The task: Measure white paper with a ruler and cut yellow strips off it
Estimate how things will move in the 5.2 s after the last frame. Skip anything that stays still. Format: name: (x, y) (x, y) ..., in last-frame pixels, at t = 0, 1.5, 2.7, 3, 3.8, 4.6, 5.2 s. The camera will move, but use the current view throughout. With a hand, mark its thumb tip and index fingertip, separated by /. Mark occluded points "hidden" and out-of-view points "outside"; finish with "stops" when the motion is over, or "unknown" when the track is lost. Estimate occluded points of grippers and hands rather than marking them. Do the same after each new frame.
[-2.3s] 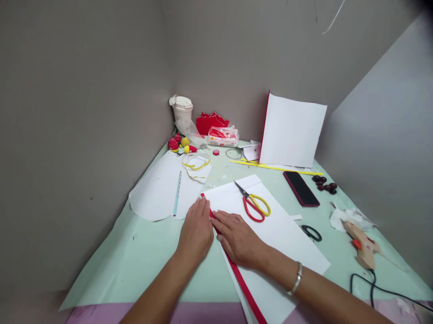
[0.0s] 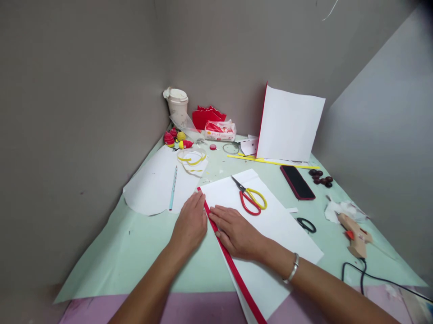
left hand: (203, 210)/(206, 196) (208, 210)/(206, 195) (208, 214)/(206, 196) (208, 214)/(206, 196) (210, 218)/(206, 197) (211, 222)/(205, 196) (214, 226)/(205, 197)
right hand: (220, 232)/(207, 216) (223, 242)/(210, 220) (222, 244)/(211, 220) (222, 244)/(211, 221) (227, 249)/(213, 223) (225, 253)/(214, 224) (227, 253)/(214, 223)

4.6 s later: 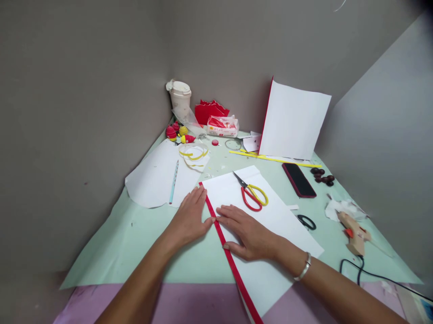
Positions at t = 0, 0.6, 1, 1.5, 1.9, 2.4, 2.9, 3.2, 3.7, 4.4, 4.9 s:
right hand: (226, 247)/(215, 219) (227, 247)/(216, 218) (217, 221)/(208, 208) (217, 221)/(206, 208) (217, 221)/(206, 207) (217, 222)/(205, 209) (217, 222)/(206, 209) (225, 227)/(208, 212) (226, 235)/(210, 214) (226, 235)/(209, 213) (217, 206)/(205, 200)

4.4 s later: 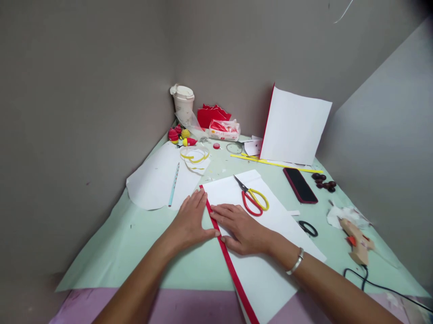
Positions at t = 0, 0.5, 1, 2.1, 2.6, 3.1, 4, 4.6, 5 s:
light blue pencil: (175, 184) (175, 184) (172, 187) hidden hidden (376, 210) (225, 186) stops
long red strip: (226, 253) (223, 250) (220, 243) stops
right hand: (226, 239)/(209, 216) (217, 209)/(206, 203) (175, 186)/(174, 184) unknown

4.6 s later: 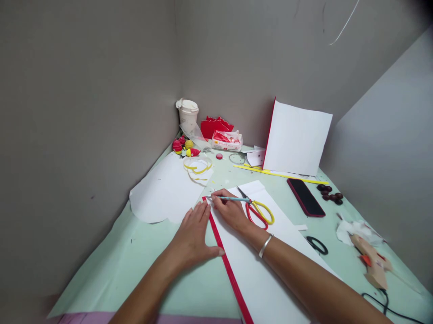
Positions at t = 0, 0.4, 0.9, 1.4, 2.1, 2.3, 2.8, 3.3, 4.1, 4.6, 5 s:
light blue pencil: (229, 199) (229, 199) (229, 199) (229, 199) (230, 199) (235, 213) (229, 239) (229, 238) (231, 237) (231, 199) (229, 199)
long red strip: (225, 260) (226, 261) (226, 261) (225, 260) (229, 267) stops
right hand: (215, 196)/(212, 198) (215, 196)/(212, 200) (216, 197)/(213, 200) (216, 197)/(212, 201) (217, 196)/(213, 199) (221, 203)/(215, 201) (219, 235)/(213, 228) (220, 235)/(214, 229) (219, 232)/(214, 227) (217, 195)/(211, 197) (216, 196)/(210, 198)

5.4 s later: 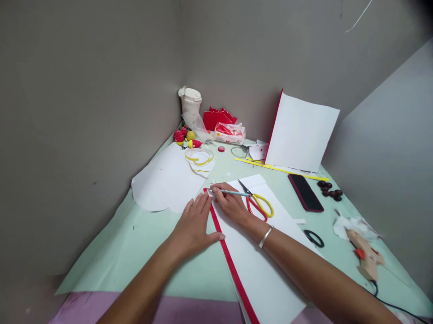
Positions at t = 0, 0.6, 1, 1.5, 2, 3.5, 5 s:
light blue pencil: (229, 193) (230, 194) (231, 195) (231, 198) (232, 198) (232, 203) (239, 214)
right hand: (216, 188)/(210, 190) (217, 190)/(212, 194) (218, 192)/(213, 196) (219, 193)/(215, 199) (219, 194)/(214, 200) (221, 198)/(216, 203) (225, 209)/(219, 214)

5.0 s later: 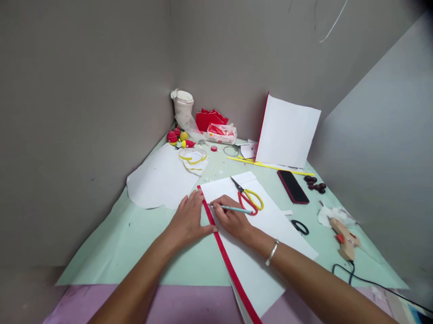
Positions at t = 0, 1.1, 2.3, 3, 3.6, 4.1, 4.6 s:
light blue pencil: (231, 208) (236, 219) (244, 231) (248, 236) (252, 242) (255, 247) (259, 254)
right hand: (218, 204)/(212, 208) (223, 214)/(217, 218) (228, 223)/(222, 230) (231, 227)/(223, 233) (233, 233)/(226, 240) (235, 237)/(227, 242) (238, 243)/(232, 250)

